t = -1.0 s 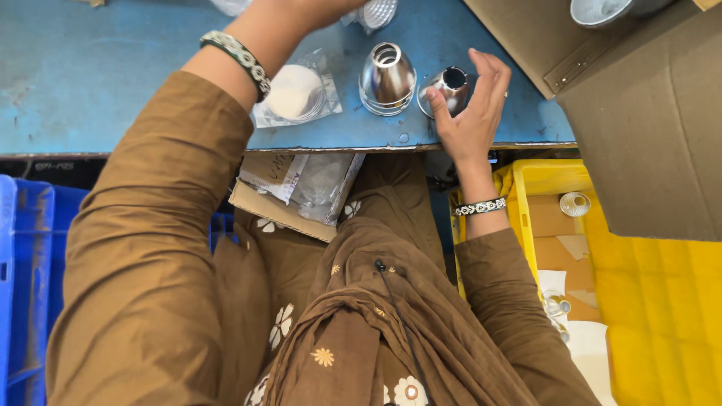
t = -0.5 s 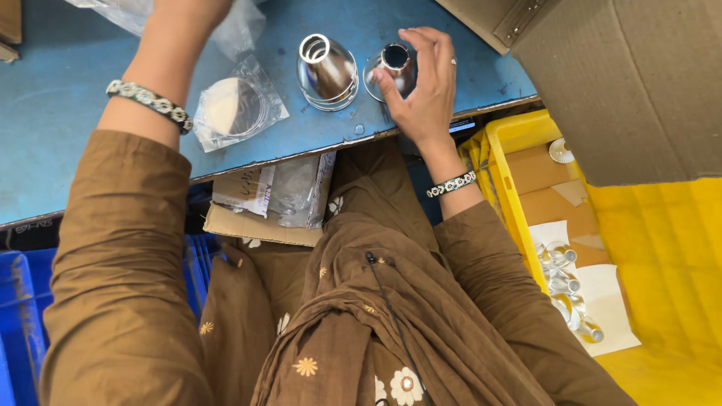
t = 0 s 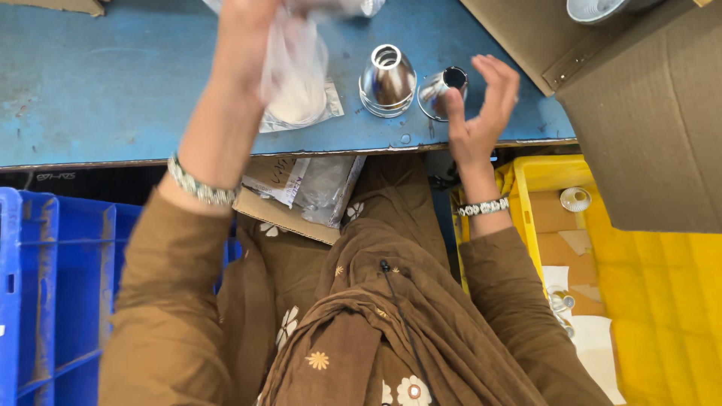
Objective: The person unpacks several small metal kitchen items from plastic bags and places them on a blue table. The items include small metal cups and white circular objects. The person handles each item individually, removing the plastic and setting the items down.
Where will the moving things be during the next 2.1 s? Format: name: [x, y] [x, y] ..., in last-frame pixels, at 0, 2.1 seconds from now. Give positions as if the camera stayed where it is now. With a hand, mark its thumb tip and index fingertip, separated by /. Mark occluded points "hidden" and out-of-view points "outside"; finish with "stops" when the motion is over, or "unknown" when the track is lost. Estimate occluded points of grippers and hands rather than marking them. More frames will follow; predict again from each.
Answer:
clear plastic bag: [293, 62] [370, 279]
left hand: outside/[294, 2] [357, 220]/[366, 208]
right hand: [443, 93]/[472, 64] [545, 22]/[553, 24]

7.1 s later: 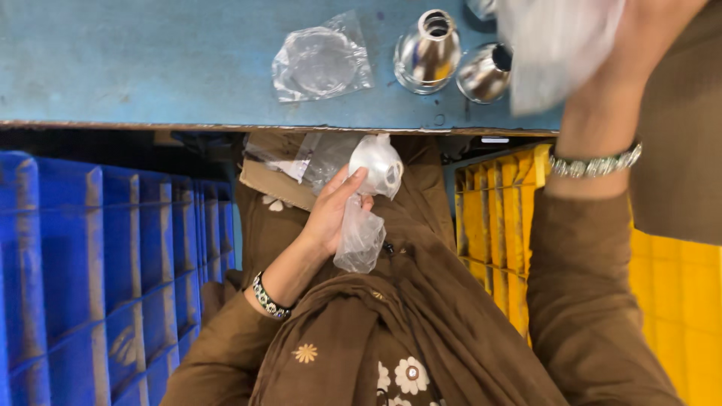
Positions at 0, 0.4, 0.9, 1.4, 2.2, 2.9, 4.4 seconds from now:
shiny metal cone cup: [377, 168] [338, 168] [258, 176] [333, 170] [327, 159] [315, 162] [306, 166]
shiny metal cone cup: [482, 7] [482, 7] [482, 7] [482, 7] [482, 7] [482, 7] outside
clear plastic bag: [359, 237] [335, 232] [277, 234] [332, 235] [324, 227] [312, 227] [308, 231]
clear plastic bag: hidden [373, 136] [322, 173] hidden hidden hidden hidden
clear plastic bag: [376, 161] [336, 164] [255, 169] [334, 164] [327, 156] [314, 157] [306, 161]
left hand: [358, 172]/[370, 163] [322, 170]/[329, 171] [239, 184]/[252, 176] [314, 174]/[323, 169] [307, 165]/[315, 161] [297, 164]/[309, 161] [290, 172]/[298, 168]

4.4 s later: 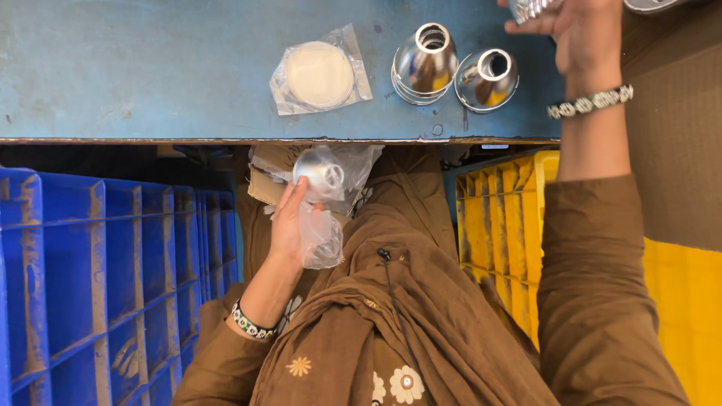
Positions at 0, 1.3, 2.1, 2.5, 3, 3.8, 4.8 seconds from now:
shiny metal cone cup: [318, 175] [307, 176] [289, 175] [315, 174] [298, 179] [339, 182] [352, 207]
shiny metal cone cup: [532, 9] [498, 59] stops
clear plastic bag: [320, 238] [314, 240] [301, 237] [322, 241] [310, 243] [334, 257] [331, 262]
clear plastic bag: [318, 170] [306, 172] [289, 169] [315, 170] [301, 173] [340, 174] [406, 198]
left hand: [302, 181]/[310, 177] [290, 182]/[298, 181] [272, 181]/[283, 175] [297, 183]/[306, 180] [284, 187]/[294, 183] [335, 195]/[346, 189] [336, 205]/[341, 199]
right hand: outside [397, 187]/[398, 163] [328, 173]/[347, 146] [343, 183]/[352, 162] [354, 183]/[352, 170] [357, 201]/[364, 189] [439, 154]/[437, 159]

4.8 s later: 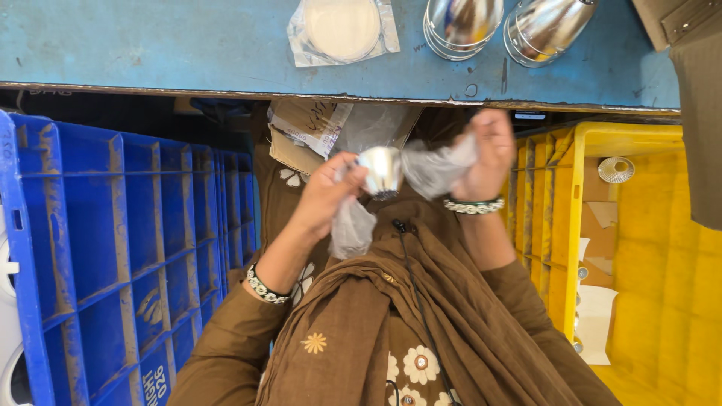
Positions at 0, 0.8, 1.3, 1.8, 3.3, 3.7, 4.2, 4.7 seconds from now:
shiny metal cone cup: [379, 171] outside outside stops
clear plastic bag: [352, 228] [369, 220] [351, 185] [372, 169] [373, 158] hidden hidden hidden
clear plastic bag: [437, 167] [546, 84] [516, 142] [365, 138] hidden hidden hidden hidden
small cardboard box: [333, 138] [333, 138] [333, 138] [333, 138] [332, 158] [331, 157] [327, 150] [331, 150]
left hand: [362, 168]/[367, 162] [388, 149]/[402, 146] [324, 132]/[332, 127] [379, 166]/[380, 144] [394, 107]/[394, 82] [365, 143]/[369, 117] [331, 134]/[342, 117] [324, 126]/[331, 106]
right hand: [480, 119]/[476, 126] outside/[620, 15] [613, 115]/[626, 98] [373, 148]/[377, 125] [392, 159]/[409, 141] [373, 157]/[390, 115] [361, 144]/[375, 108] [369, 143]/[369, 105]

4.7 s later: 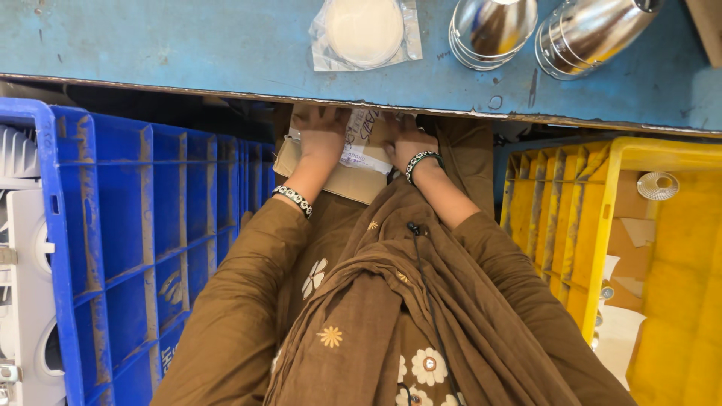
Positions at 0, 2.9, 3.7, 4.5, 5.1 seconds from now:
shiny metal cone cup: hidden hidden [426, 158] [445, 168] [453, 174]
shiny metal cone cup: hidden hidden [416, 164] [419, 218] [412, 212]
small cardboard box: [347, 152] [343, 136] stops
clear plastic bag: hidden hidden [423, 153] [445, 161] [450, 171]
clear plastic bag: hidden hidden [414, 161] [420, 213] [413, 209]
left hand: [341, 126]/[349, 106] [401, 195]/[408, 172] [418, 175]/[413, 157] [425, 235]/[444, 176] [410, 201]/[443, 189]

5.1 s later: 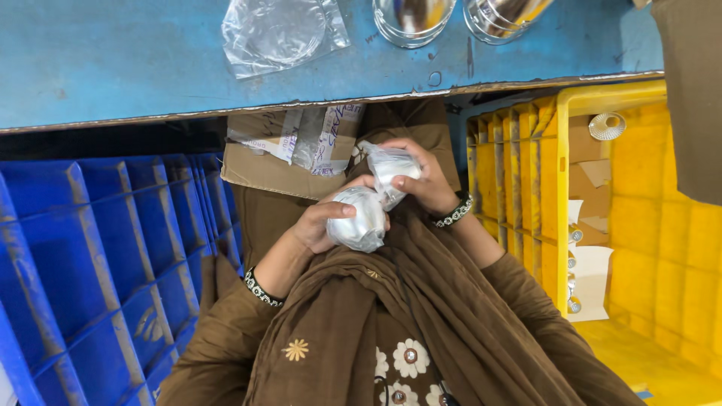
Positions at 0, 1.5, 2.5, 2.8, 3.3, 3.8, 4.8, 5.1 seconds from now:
shiny metal cone cup: [394, 171] [366, 144] [390, 158] [390, 179] [383, 149] outside outside outside
shiny metal cone cup: [357, 219] [340, 195] [348, 200] [337, 219] [329, 210] [350, 205] [345, 180] [344, 188]
clear plastic bag: [390, 169] [364, 139] [403, 145] [443, 151] [401, 188] [533, 56] [374, 214] [391, 208]
clear plastic bag: [357, 217] [339, 190] [348, 193] [336, 212] [327, 204] [349, 199] [343, 177] [369, 168]
left hand: [350, 210]/[385, 189] [317, 170]/[353, 137] [321, 167]/[367, 154] [313, 191]/[369, 170] [300, 190]/[355, 149] [325, 179]/[361, 155] [313, 162]/[334, 141] [331, 169]/[346, 144]
right hand: [395, 181]/[383, 149] [390, 160]/[393, 142] [431, 133]/[431, 127] [452, 118]/[451, 118] [374, 182]/[399, 115] [523, 10]/outside [365, 171]/[371, 168] [405, 138]/[395, 143]

